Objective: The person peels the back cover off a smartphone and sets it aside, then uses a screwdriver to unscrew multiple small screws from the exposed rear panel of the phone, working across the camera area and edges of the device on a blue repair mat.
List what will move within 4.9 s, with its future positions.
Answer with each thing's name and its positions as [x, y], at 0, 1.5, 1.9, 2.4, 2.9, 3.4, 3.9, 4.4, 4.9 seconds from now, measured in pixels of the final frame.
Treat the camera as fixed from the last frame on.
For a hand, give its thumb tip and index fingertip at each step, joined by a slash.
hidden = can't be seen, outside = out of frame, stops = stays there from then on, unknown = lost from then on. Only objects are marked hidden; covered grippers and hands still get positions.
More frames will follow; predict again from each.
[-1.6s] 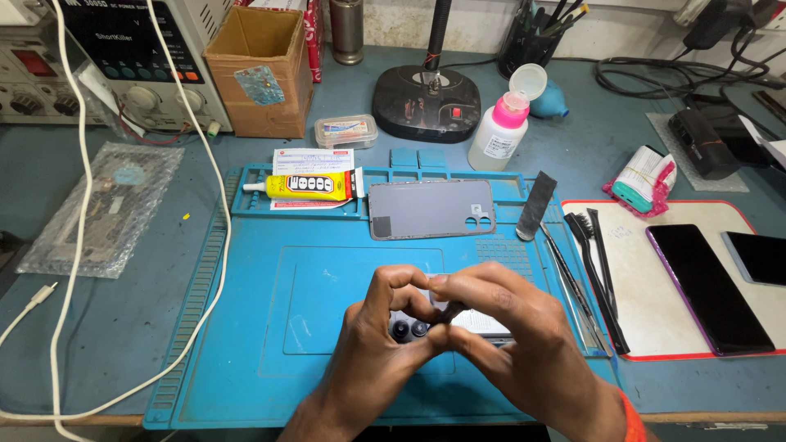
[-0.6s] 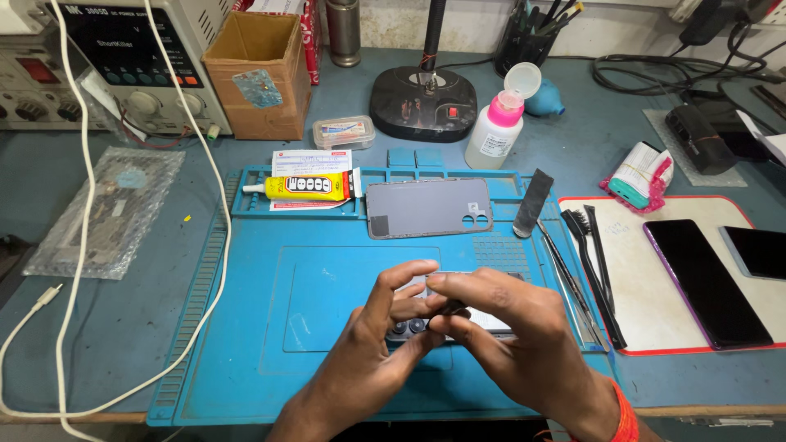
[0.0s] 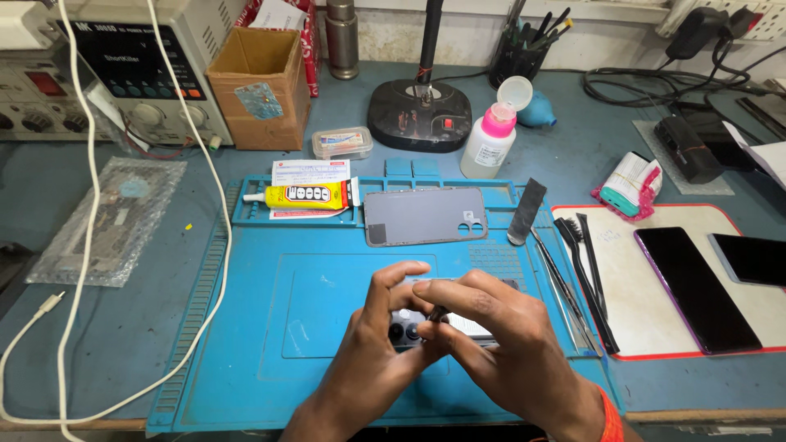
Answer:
black precision screwdriver: [438, 314] [438, 309] [441, 302] [436, 307] [438, 307] [450, 298] [453, 262] [443, 261] [434, 263]
left hand: [449, 343]/[420, 274] [435, 339]/[433, 278] [449, 350]/[440, 277] [451, 348]/[432, 272] [418, 359]/[414, 332] [418, 350]/[411, 339] [366, 309]/[362, 302] [369, 313]/[367, 300] [363, 292]/[363, 281]
right hand: [423, 334]/[424, 285] [441, 329]/[427, 273] [436, 321]/[429, 264] [438, 329]/[426, 268] [439, 332]/[429, 267] [450, 321]/[451, 253] [443, 278]/[458, 213] [434, 281]/[440, 215] [423, 279]/[426, 219]

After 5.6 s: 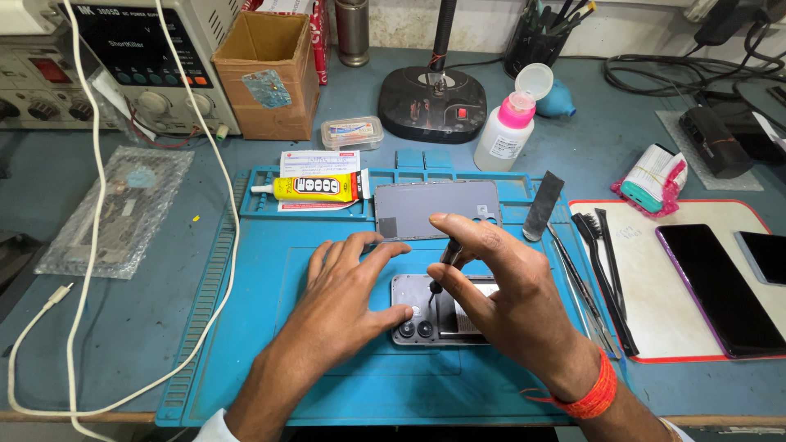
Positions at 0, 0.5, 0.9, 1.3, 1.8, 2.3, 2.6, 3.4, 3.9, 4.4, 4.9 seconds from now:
black precision screwdriver: [447, 260] [447, 261] [448, 261] [447, 260] [446, 256] [445, 261] [443, 257] [441, 248] [438, 246] [444, 244] [447, 241]
left hand: [410, 317]/[406, 247] [402, 319]/[404, 251] [415, 300]/[417, 247] [438, 285]/[436, 231] [443, 281]/[410, 237] [439, 294]/[439, 215] [447, 287]/[418, 207] [462, 275]/[435, 214] [445, 274]/[414, 214] [453, 266]/[426, 202] [456, 280]/[441, 209]
right hand: [430, 277]/[437, 219] [432, 278]/[439, 218] [434, 279]/[438, 216] [439, 280]/[436, 225] [434, 282]/[435, 217] [443, 281]/[435, 221] [429, 282]/[431, 220] [434, 270]/[426, 209] [427, 272]/[414, 213] [437, 269]/[430, 199] [446, 257]/[434, 200]

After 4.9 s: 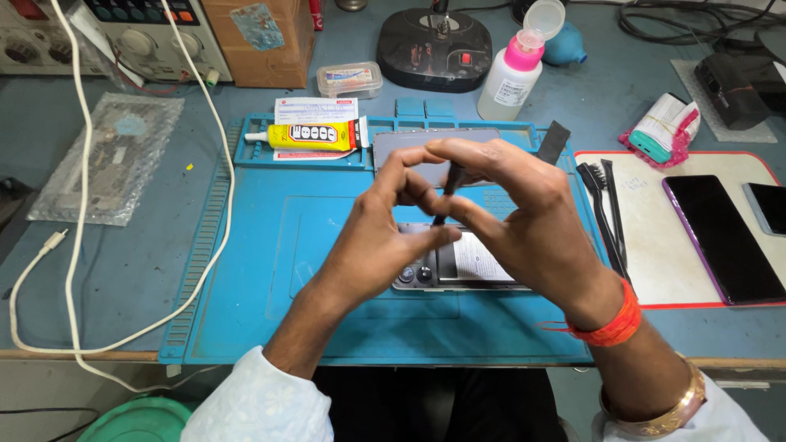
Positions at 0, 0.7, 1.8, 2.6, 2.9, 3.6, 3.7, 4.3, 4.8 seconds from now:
black precision screwdriver: [448, 192] [450, 194] [454, 203] [470, 178] [435, 174] [431, 172] [430, 172] [426, 174] [419, 174]
left hand: [456, 233]/[443, 160] [452, 234]/[445, 168] [411, 256]/[427, 236] [374, 221]/[371, 215] [377, 221]/[374, 215] [384, 220]/[382, 213] [384, 220]/[382, 211] [384, 212]/[385, 198] [413, 209]/[415, 143]
right hand: [447, 208]/[435, 146] [443, 220]/[438, 146] [455, 218]/[447, 145] [460, 183]/[485, 113] [431, 181]/[439, 119] [425, 176]/[427, 113] [424, 175]/[425, 112] [416, 175]/[419, 116] [415, 183]/[405, 123]

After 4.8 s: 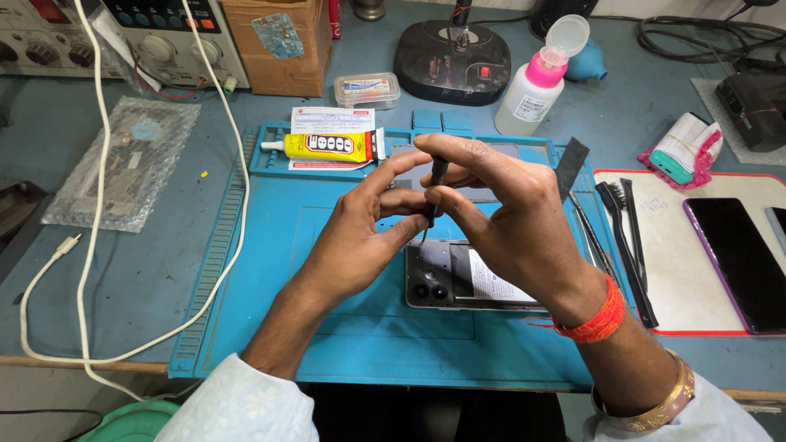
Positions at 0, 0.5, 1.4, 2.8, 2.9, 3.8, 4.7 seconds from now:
left hand: [426, 222]/[431, 155] [448, 220]/[428, 156] [442, 215]/[402, 171] [446, 232]/[436, 150] [433, 230]/[434, 162] [431, 231]/[434, 160] [415, 246]/[425, 206]

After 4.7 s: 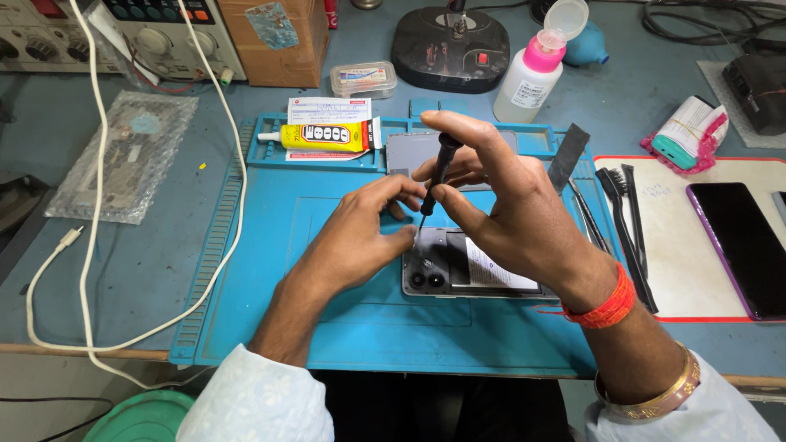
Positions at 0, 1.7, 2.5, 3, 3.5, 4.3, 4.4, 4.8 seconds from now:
black precision screwdriver: [436, 179] [415, 188] [403, 181] [403, 186] [419, 176] [415, 175] [423, 172] [417, 180]
right hand: [436, 192]/[429, 114] [403, 206]/[405, 127] [404, 202]/[383, 119] [397, 197]/[378, 123] [411, 176]/[397, 119] [406, 187]/[391, 128] [413, 185]/[398, 126] [411, 195]/[391, 133]

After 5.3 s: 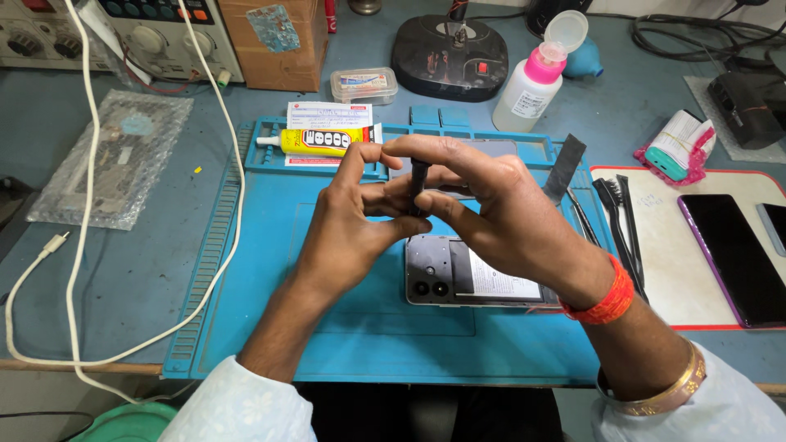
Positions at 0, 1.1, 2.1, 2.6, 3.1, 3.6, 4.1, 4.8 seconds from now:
black precision screwdriver: [418, 189] [421, 183] [422, 191] [432, 187] [443, 184] [431, 216] [431, 236] [430, 244]
left hand: [425, 223]/[399, 172] [434, 232]/[418, 153] [401, 242]/[407, 226] [406, 250]/[410, 230] [399, 232]/[398, 228] [393, 219]/[394, 212] [387, 217]/[394, 203] [390, 216]/[393, 197]
right hand: [423, 205]/[394, 144] [417, 209]/[403, 133] [417, 200]/[401, 131] [428, 199]/[410, 124] [431, 198]/[437, 119] [421, 230]/[418, 159] [416, 251]/[416, 179] [412, 260]/[406, 192]

